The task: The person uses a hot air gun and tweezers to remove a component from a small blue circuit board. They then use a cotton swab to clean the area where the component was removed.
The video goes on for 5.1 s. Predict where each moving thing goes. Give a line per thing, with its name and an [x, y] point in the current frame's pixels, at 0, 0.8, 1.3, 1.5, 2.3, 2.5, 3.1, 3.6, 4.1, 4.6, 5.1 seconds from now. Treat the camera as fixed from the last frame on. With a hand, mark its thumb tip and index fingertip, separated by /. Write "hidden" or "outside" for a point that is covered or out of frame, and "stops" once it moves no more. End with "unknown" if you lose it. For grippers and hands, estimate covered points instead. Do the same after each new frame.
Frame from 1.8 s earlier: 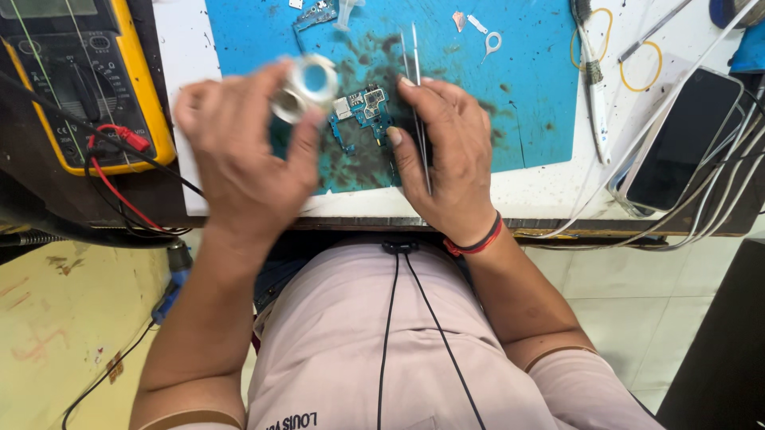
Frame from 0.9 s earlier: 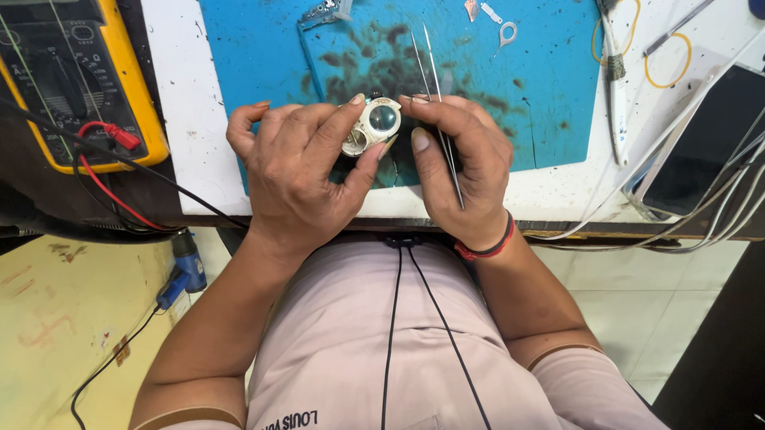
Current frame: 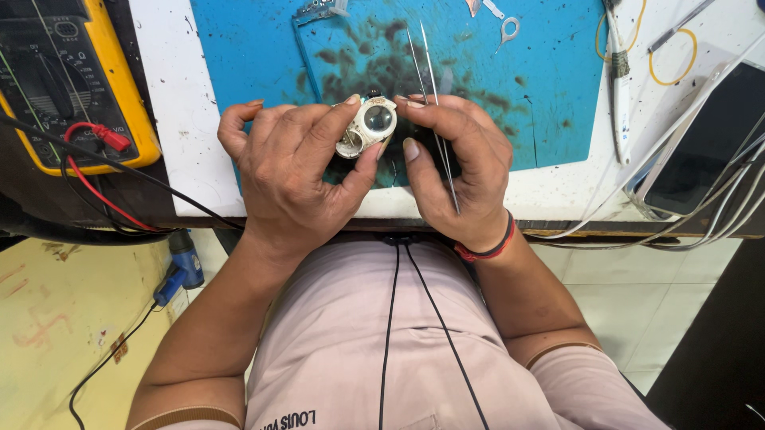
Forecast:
white folding magnifier loupe: [367, 127] [373, 129] [372, 130] [371, 130] [366, 129] [366, 129] [369, 129] [370, 129] [291, 94] [227, 84] [227, 84]
metal tweezers: [435, 119] [436, 117] [435, 118] [434, 118] [429, 120] [429, 119] [433, 119] [433, 118] [463, 132] [458, 203] [475, 193]
left hand: [380, 145]/[355, 102] [390, 155]/[359, 107] [390, 155]/[357, 109] [389, 154]/[358, 110] [376, 150]/[351, 107] [377, 152]/[352, 109] [386, 151]/[356, 108] [386, 152]/[354, 107] [317, 123]/[269, 79] [383, 182]/[378, 133] [383, 205]/[359, 193]

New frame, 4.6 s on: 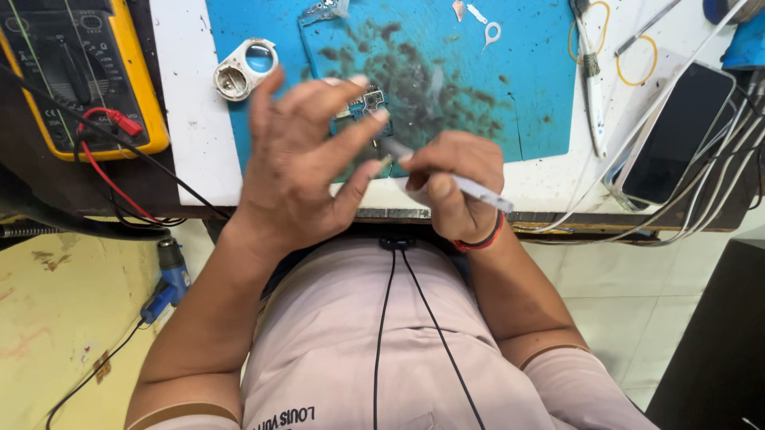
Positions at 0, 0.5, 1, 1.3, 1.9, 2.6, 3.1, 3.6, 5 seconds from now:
metal tweezers: [448, 178] [463, 170] [482, 129] [487, 120] [480, 109] [474, 112] stops
small blue circuit board: [363, 105] [363, 105] [359, 106] [376, 108] [385, 112] stops
left hand: [379, 164]/[374, 117] [379, 183]/[356, 174] [344, 144]/[325, 99] [359, 157]/[340, 102] [352, 159]/[342, 131] [366, 163]/[359, 125] stops
right hand: [442, 175]/[413, 161] [504, 179]/[445, 154] [473, 120]/[474, 109] [462, 118]/[483, 89] [457, 101]/[463, 95] [432, 101]/[445, 98] [430, 105]/[441, 100] stops

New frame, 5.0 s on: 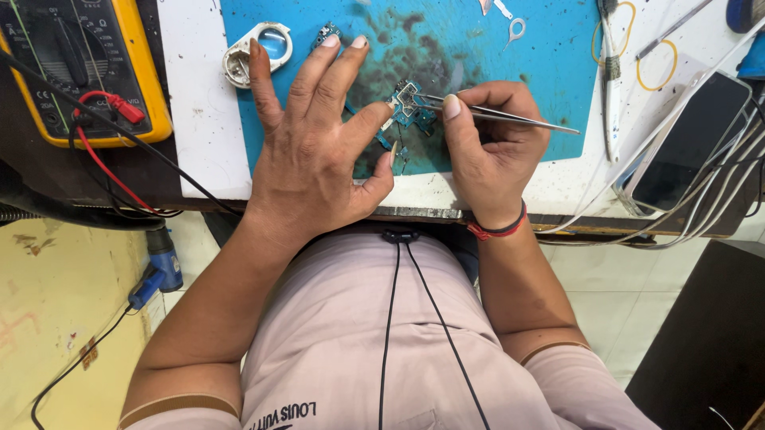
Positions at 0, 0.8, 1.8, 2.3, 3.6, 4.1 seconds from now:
left hand: [385, 155]/[379, 120] [385, 154]/[379, 117] [386, 155]/[379, 118] [385, 155]/[379, 118] [364, 151]/[354, 115] [373, 151]/[355, 139]
right hand: [454, 101]/[466, 100] [454, 99]/[466, 99] [455, 100]/[468, 99] [455, 101]/[468, 101] [462, 99]/[475, 94] [465, 96]/[475, 78]

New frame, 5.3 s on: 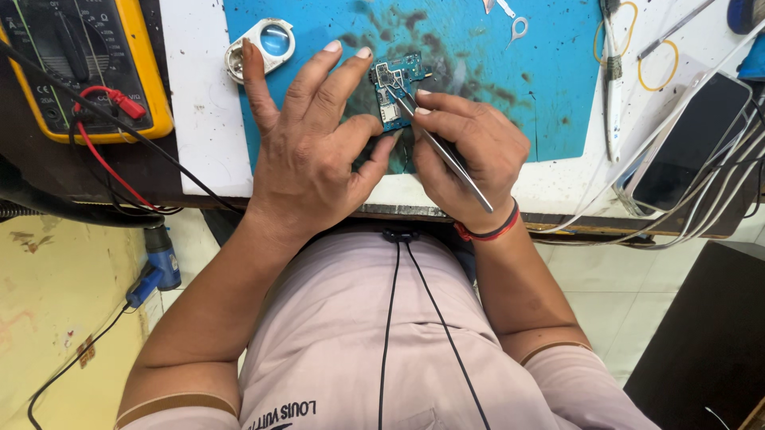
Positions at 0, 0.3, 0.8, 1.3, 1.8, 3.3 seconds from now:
metal tweezers: [440, 149] [436, 147] [433, 147] [431, 148] [480, 126] [481, 95]
left hand: [385, 142]/[369, 136] [387, 146]/[371, 131] [387, 142]/[372, 134] [386, 143]/[371, 133] [386, 141]/[369, 134] [387, 142]/[372, 120]
right hand: [420, 125]/[424, 112] [415, 128]/[418, 114] [414, 129]/[415, 114] [411, 132]/[411, 113] [446, 115]/[451, 98] [430, 92]/[446, 69]

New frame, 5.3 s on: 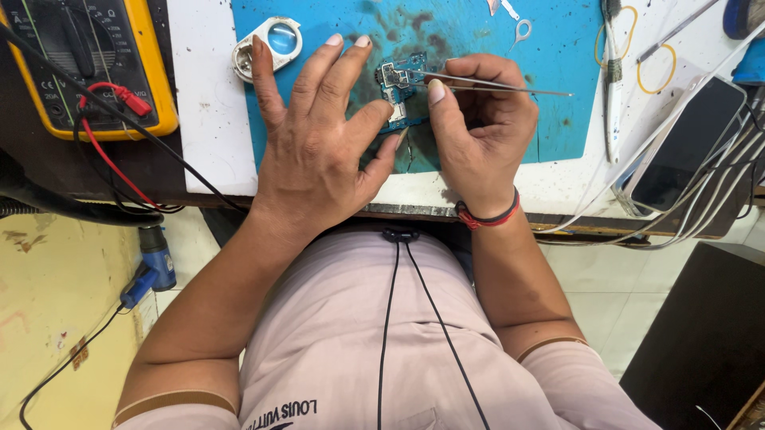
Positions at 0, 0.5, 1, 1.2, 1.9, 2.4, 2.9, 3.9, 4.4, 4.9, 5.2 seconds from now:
metal tweezers: hidden [490, 86] [489, 86] [489, 86] [460, 117] [459, 115] [457, 134] [447, 135] stops

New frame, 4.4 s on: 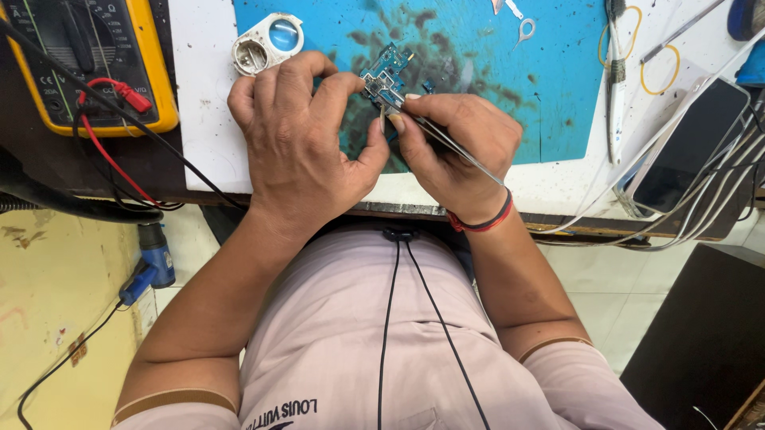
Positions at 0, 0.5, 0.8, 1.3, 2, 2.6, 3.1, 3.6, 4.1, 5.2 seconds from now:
metal tweezers: [443, 136] [443, 136] [443, 136] [444, 137] [445, 137] [546, 69] [570, 47] stops
small blue circuit board: [386, 84] [385, 83] [386, 83] [385, 84] [386, 84] [384, 90] [416, 101] [417, 103] [420, 97] [418, 92]
white toothbrush: [617, 76] [617, 76] [617, 76] [617, 76] [617, 76] [617, 76] [619, 69] [465, 100] [456, 106] [459, 123]
left hand: [373, 126]/[352, 89] [373, 127]/[351, 90] [372, 127]/[352, 90] [373, 127]/[351, 90] [373, 129]/[352, 89] [406, 147]/[353, 67] [391, 154]/[403, 71] [401, 149]/[392, 117] [400, 147]/[392, 114] [406, 143]/[392, 110]
right hand: [398, 115]/[414, 104] [399, 116]/[413, 106] [399, 115]/[413, 108] [400, 115]/[414, 108] [405, 115]/[414, 110] [501, 79]/[555, 35] [612, 64]/[631, 57] [461, 111]/[452, 87] [454, 126]/[444, 98] [459, 133]/[450, 106]

